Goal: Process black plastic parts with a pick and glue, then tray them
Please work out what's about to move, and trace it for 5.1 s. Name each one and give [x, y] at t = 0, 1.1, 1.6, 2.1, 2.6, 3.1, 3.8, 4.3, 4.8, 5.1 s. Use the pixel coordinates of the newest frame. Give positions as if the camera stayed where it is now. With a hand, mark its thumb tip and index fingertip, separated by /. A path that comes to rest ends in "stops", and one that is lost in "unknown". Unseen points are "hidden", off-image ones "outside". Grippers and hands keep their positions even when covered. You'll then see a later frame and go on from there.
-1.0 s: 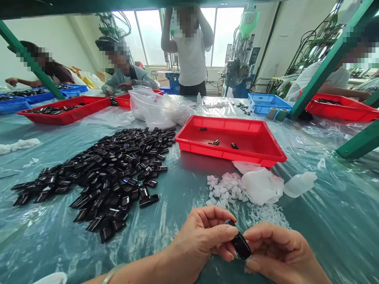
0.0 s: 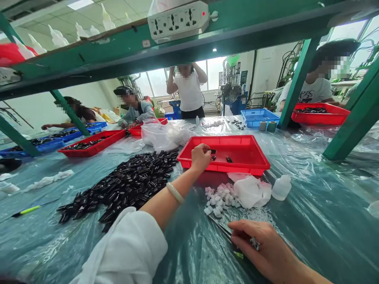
glossy black plastic part: hidden [192, 218] [225, 230] [224, 230] [224, 223] [219, 217] [226, 228] [232, 236] stops
translucent white glue bottle: [281, 189] [281, 189] [281, 189] [281, 189] [281, 189] [281, 189] [264, 202] [249, 219] [249, 222] [249, 224]
left hand: [212, 149]/[211, 149] [188, 224]/[196, 217] [229, 228]/[225, 222] [229, 222]/[225, 225] [232, 229]/[230, 227] [228, 225]/[225, 225] [236, 239]/[232, 236] [240, 248]/[235, 244] [242, 251]/[237, 253] [241, 251]/[238, 253]
right hand: [236, 235]/[228, 234] [235, 236]/[227, 230] [230, 251]/[223, 235] [229, 252]/[222, 237] [234, 237]/[229, 231] [274, 175]/[317, 157] [268, 197]/[255, 185] [256, 211]/[239, 206] [258, 214]/[238, 209] [255, 214]/[238, 211]

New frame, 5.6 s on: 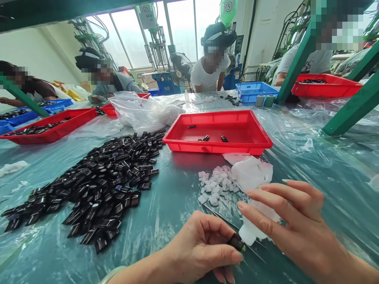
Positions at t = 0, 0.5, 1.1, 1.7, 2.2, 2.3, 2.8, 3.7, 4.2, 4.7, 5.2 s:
glossy black plastic part: [236, 243] [239, 247] [238, 247] [239, 247] [237, 244] [236, 245] [238, 247] [236, 245] [232, 238] [221, 219] [225, 226]
translucent white glue bottle: [257, 220] [256, 221] [257, 221] [255, 220] [255, 219] [255, 219] [255, 220] [255, 218] [285, 164] stops
left hand: [246, 256]/[240, 252] [252, 264]/[242, 260] [251, 261]/[242, 257] [250, 260]/[242, 258] [246, 262]/[240, 255] [247, 263]/[240, 256] [249, 265]/[242, 258] [247, 262]/[241, 253] [244, 258]/[237, 244] [234, 230]/[225, 224] [236, 235]/[234, 231]
right hand: [273, 212]/[244, 209] [266, 212]/[242, 208] [262, 207]/[242, 209] [260, 208]/[241, 207] [265, 206]/[243, 209] [266, 207]/[243, 210] [266, 205]/[242, 209] [266, 202]/[243, 207] [267, 169]/[270, 160] unknown

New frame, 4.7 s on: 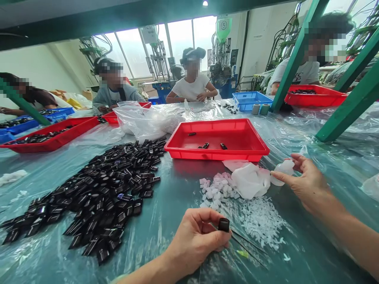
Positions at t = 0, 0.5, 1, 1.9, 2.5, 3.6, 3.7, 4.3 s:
glossy black plastic part: [224, 226] [228, 232] [231, 237] [228, 237] [227, 237] [224, 223] [225, 224] [229, 227]
small white pad: hidden hidden hidden [232, 223] [229, 231] hidden hidden hidden
left hand: [237, 235]/[228, 230] [239, 241]/[237, 237] [237, 251]/[238, 243] [234, 250]/[234, 248] [237, 244]/[235, 247] [233, 235]/[227, 215] [234, 237]/[228, 219] [237, 239]/[235, 239]

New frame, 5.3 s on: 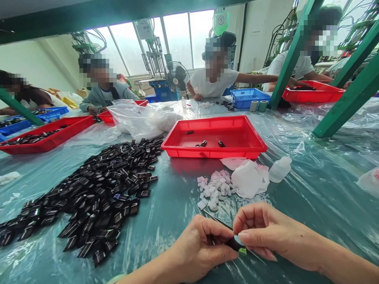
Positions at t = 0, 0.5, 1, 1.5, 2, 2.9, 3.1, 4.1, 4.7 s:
glossy black plastic part: [235, 244] [235, 246] [219, 205] [205, 153] [211, 145] stops
glossy black plastic part: hidden hidden hidden hidden hidden [196, 210] [221, 218] [224, 228] [222, 225]
left hand: [240, 257]/[243, 258] [239, 258]/[244, 257] [226, 213]/[227, 213] [204, 150]/[208, 152] [198, 142]/[198, 144] [198, 197]/[199, 209] [222, 202]/[225, 219] [225, 211]/[227, 227] [227, 219]/[227, 222]
right hand: [237, 238]/[239, 238] [235, 241]/[239, 239] [235, 207]/[234, 217] [239, 204]/[237, 219] [234, 211]/[235, 225] [234, 222]/[231, 227] [235, 230]/[231, 226] [245, 204]/[241, 200] [264, 171]/[283, 158]

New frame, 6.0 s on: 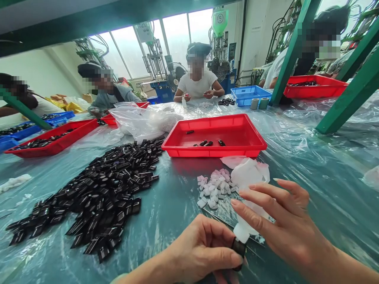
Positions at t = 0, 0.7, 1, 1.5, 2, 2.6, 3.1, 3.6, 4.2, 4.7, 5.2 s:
glossy black plastic part: [238, 252] [237, 253] [237, 254] [239, 256] [238, 256] [239, 256] [237, 254] [238, 252] [231, 238] [226, 232] [227, 226]
translucent white glue bottle: [252, 219] [253, 221] [253, 222] [251, 222] [254, 224] [252, 223] [253, 222] [250, 219] [280, 164] stops
left hand: [248, 259]/[248, 263] [245, 257]/[246, 263] [247, 259]/[248, 269] [250, 259]/[250, 268] [248, 262]/[249, 268] [247, 264]/[249, 270] [247, 261]/[245, 267] [248, 260]/[247, 265] [241, 252]/[241, 242] [239, 242]/[236, 236] [240, 235]/[236, 237]
right hand: [259, 211]/[234, 208] [258, 214]/[238, 213] [264, 220]/[237, 215] [258, 220]/[236, 213] [257, 214]/[238, 217] [254, 216]/[236, 214] [261, 219]/[237, 216] [256, 211]/[236, 209] [267, 167]/[271, 162] [243, 194]/[238, 197] [226, 204]/[224, 211]

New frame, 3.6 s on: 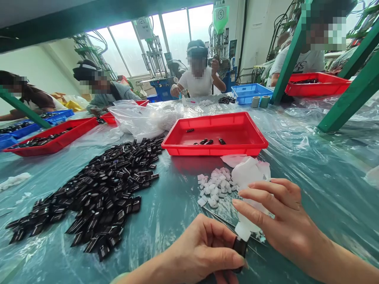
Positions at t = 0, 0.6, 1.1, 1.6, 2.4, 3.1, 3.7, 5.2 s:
glossy black plastic part: [239, 252] [232, 237] [226, 231] [228, 225] [226, 228] [228, 229] [227, 230] hidden
translucent white glue bottle: [251, 218] [281, 163] stops
small white pad: hidden hidden hidden hidden [231, 209] [227, 221] [226, 219] hidden
left hand: [249, 259]/[248, 264] [242, 251]/[241, 241] [240, 241]/[236, 235] [241, 234]/[237, 236] [233, 228]/[234, 235] [238, 237]/[239, 239] [236, 234]/[236, 240] unknown
right hand: [257, 210]/[237, 208] [268, 166]/[272, 160] [243, 193]/[239, 195] [226, 203]/[224, 210] [233, 211]/[231, 212] [234, 224]/[221, 227] [233, 226]/[223, 230] [234, 197]/[237, 199]

